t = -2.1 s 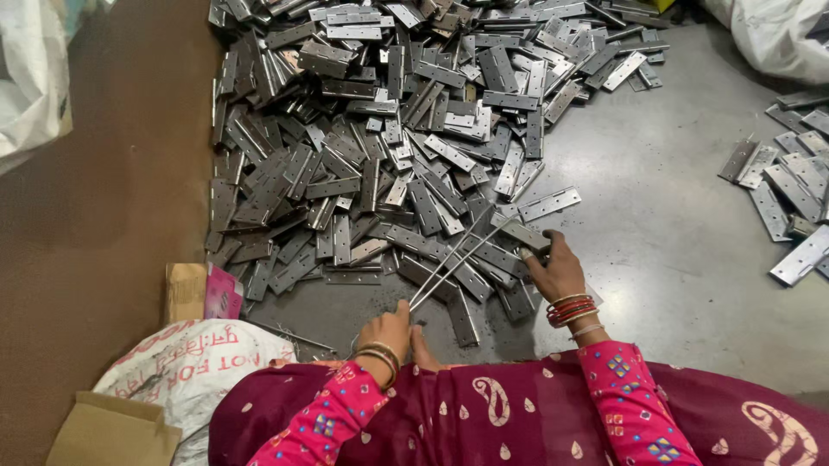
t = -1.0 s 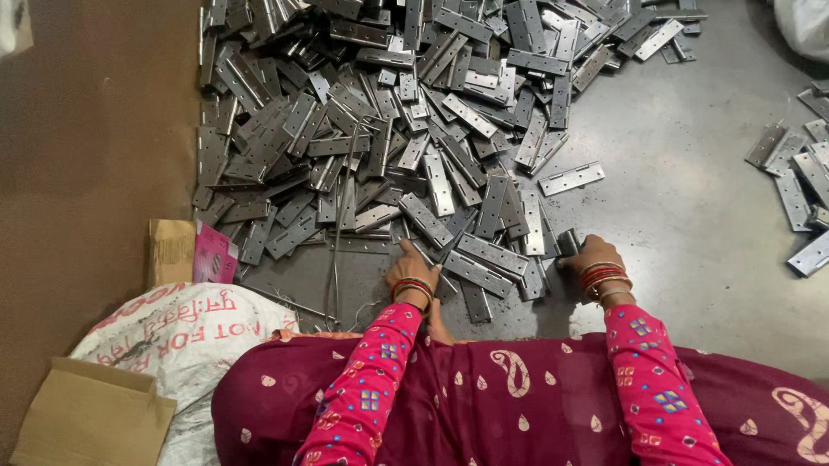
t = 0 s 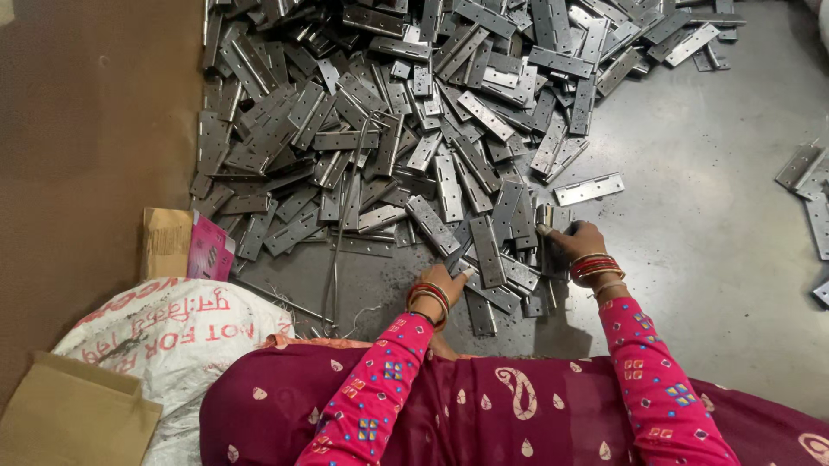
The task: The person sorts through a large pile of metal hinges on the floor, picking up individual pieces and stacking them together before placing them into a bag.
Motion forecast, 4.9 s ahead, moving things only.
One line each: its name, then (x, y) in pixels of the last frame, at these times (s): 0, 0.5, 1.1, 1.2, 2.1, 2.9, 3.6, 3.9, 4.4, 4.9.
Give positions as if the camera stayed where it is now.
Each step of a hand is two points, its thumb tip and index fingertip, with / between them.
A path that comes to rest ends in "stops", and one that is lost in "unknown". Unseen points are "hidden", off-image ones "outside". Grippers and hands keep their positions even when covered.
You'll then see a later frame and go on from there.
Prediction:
bunch of metal hinges: (554, 236) (545, 252) (515, 273) (515, 271) (518, 279) (527, 258) (511, 272) (509, 263) (554, 260) (512, 276)
left hand: (471, 274)/(440, 272) (487, 272)/(455, 283) (510, 287)/(482, 269) (511, 285)/(490, 267) (518, 308)/(505, 234) (516, 291)/(501, 243) (501, 303)/(503, 239) (509, 289)/(499, 245) (524, 302)/(521, 227) (502, 298)/(507, 253)
right hand: (539, 229)/(565, 242) (523, 257)/(549, 250) (526, 276)/(534, 280) (529, 277)/(536, 279) (517, 315)/(524, 246) (525, 274)/(532, 248) (504, 305)/(519, 245) (511, 287)/(518, 248) (547, 291)/(570, 239) (504, 308)/(515, 257)

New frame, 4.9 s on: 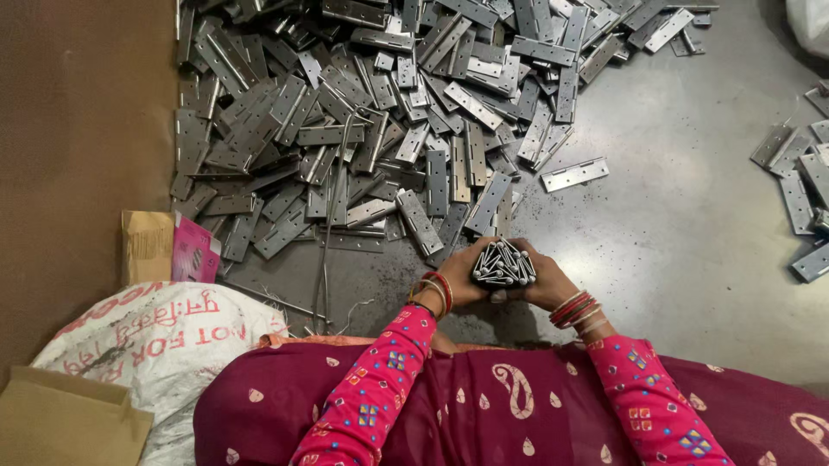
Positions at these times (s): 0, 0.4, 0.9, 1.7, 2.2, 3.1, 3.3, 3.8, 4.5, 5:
bunch of metal hinges: (504, 265) (531, 250) (516, 261) (544, 248) (514, 263) (509, 260) (506, 260) (512, 260) (511, 258) (499, 262)
left hand: (495, 287)/(497, 243) (521, 276)/(511, 220) (507, 293)/(506, 228) (523, 278)/(520, 226) (499, 285)/(503, 243) (507, 293)/(500, 221) (494, 300)/(500, 234) (507, 250)/(504, 236) (497, 227)/(495, 219) (440, 225)/(439, 221)
right hand: (497, 297)/(506, 246) (525, 276)/(536, 230) (516, 297)/(523, 240) (548, 277)/(553, 235) (512, 292)/(512, 245) (501, 287)/(503, 234) (503, 283)/(507, 238) (502, 282)/(508, 236) (499, 283)/(507, 228) (496, 278)/(494, 239)

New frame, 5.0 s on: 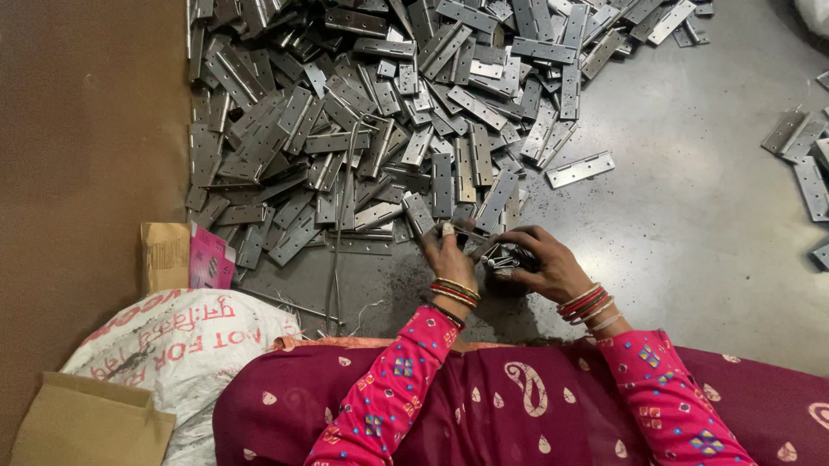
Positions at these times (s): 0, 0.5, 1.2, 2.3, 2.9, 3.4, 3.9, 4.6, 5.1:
bunch of metal hinges: (508, 260) (509, 257) (528, 258) (493, 275) (691, 265) outside hidden hidden hidden
single metal hinge: (466, 234) (447, 214) hidden hidden hidden hidden hidden (464, 243) (563, 312)
left hand: (447, 226)/(446, 222) (461, 216)/(451, 196) (516, 283)/(522, 232) (497, 274)/(493, 253) (709, 284)/(705, 213) (465, 266)/(456, 232) (418, 258)/(401, 237) (453, 255)/(443, 242) (479, 256)/(464, 241)
right hand: (505, 276)/(502, 238) (505, 270)/(506, 244) (557, 229)/(563, 215) (502, 255)/(493, 254) (728, 262)/(697, 239) outside (538, 258)/(548, 244) (524, 267)/(539, 231) (590, 303)/(585, 319)

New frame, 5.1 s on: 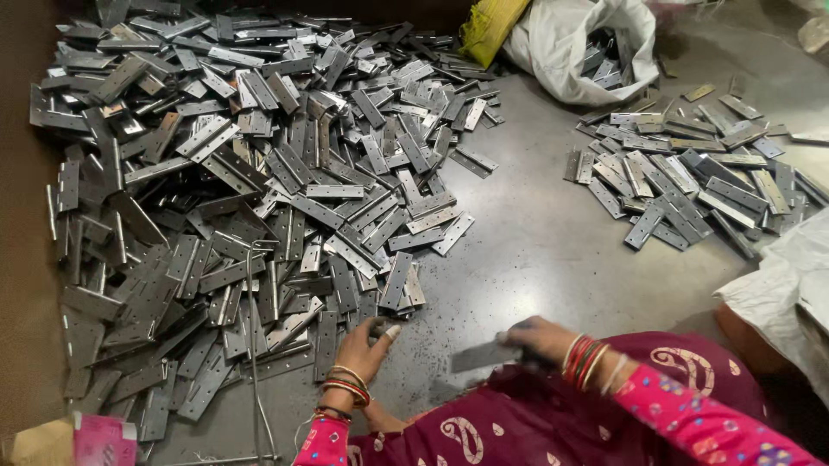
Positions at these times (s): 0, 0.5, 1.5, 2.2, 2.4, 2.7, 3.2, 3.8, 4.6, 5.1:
single metal hinge: (484, 355) (514, 172) hidden hidden hidden hidden hidden hidden hidden hidden
bunch of metal hinges: hidden hidden (405, 292) (392, 291) (391, 289) (397, 306) (404, 315) (417, 319) (417, 320) (449, 310)
left hand: (398, 332)/(382, 323) (391, 344)/(372, 325) (358, 341)/(330, 336) (385, 302)/(337, 303) (403, 302)/(355, 306) (414, 325)/(385, 324) (414, 339)/(393, 331) (421, 340)/(395, 301) (412, 335)/(400, 309) (457, 328)/(418, 286)
right hand: (500, 337)/(504, 354) (512, 162)/(507, 161) (396, 283)/(431, 274) (395, 296)/(430, 270) (400, 303)/(428, 273) (413, 324)/(427, 300) (425, 329)/(429, 308) (422, 341)/(424, 323) (418, 340)/(427, 331) (446, 314)/(429, 318)

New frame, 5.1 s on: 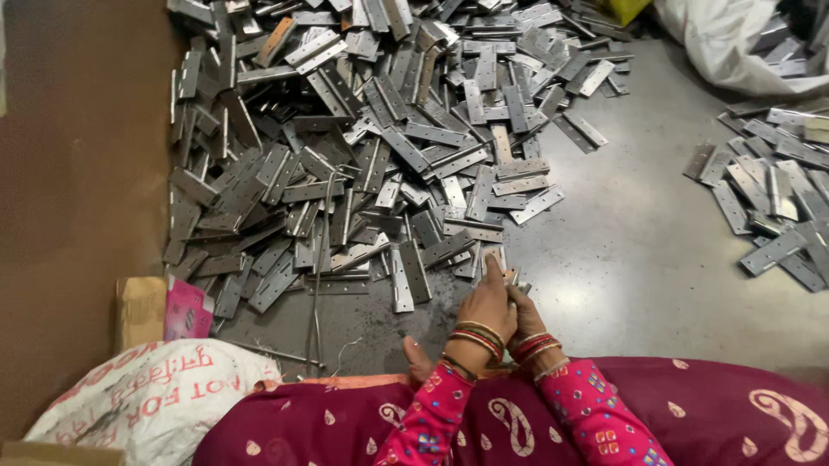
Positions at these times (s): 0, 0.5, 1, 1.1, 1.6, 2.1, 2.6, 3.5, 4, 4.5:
bunch of metal hinges: (510, 282) outside hidden hidden hidden hidden hidden hidden hidden hidden
bunch of metal hinges: hidden hidden (398, 269) (398, 266) (407, 271) (425, 253) (458, 248) (478, 227) (475, 260) (483, 271)
left hand: (515, 302)/(485, 250) (402, 281)/(367, 272) (409, 288)/(369, 274) (408, 285)/(374, 278) (426, 291)/(398, 286) (435, 269)/(408, 257) (463, 271)/(424, 258) (477, 259)/(454, 226) (480, 276)/(461, 247) (478, 282)/(468, 253)
right hand: (505, 285)/(486, 285) outside (550, 238)/(570, 230) (522, 245)/(538, 235) (464, 203)/(493, 191) (507, 224)/(488, 186) (471, 231)/(492, 242) (494, 239)/(494, 221) (479, 266)/(480, 247) (479, 284)/(481, 262)

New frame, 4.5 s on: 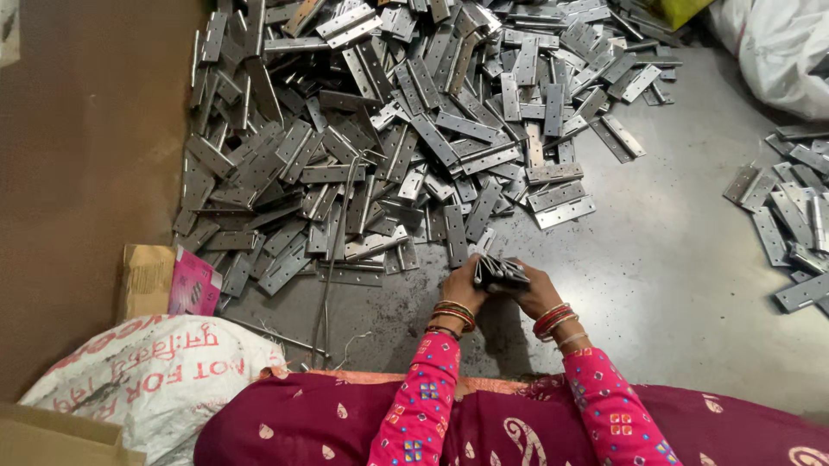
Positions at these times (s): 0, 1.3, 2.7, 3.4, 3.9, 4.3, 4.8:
bunch of metal hinges: (500, 274) outside hidden hidden hidden hidden hidden
bunch of metal hinges: hidden hidden (481, 227) (549, 218) (564, 245) (552, 237) (551, 196)
small stack of metal hinges: hidden hidden (448, 236) (500, 269) stops
left hand: (493, 285)/(486, 254) (442, 334)/(422, 314) (463, 252)/(443, 244) (480, 288)/(472, 258) (489, 286)/(482, 267) stops
right hand: (493, 287)/(498, 264) (813, 168)/outside (489, 237)/(486, 212) (560, 242)/(549, 191) (552, 252)/(563, 233) (547, 248)/(555, 233) (553, 213)/(559, 184)

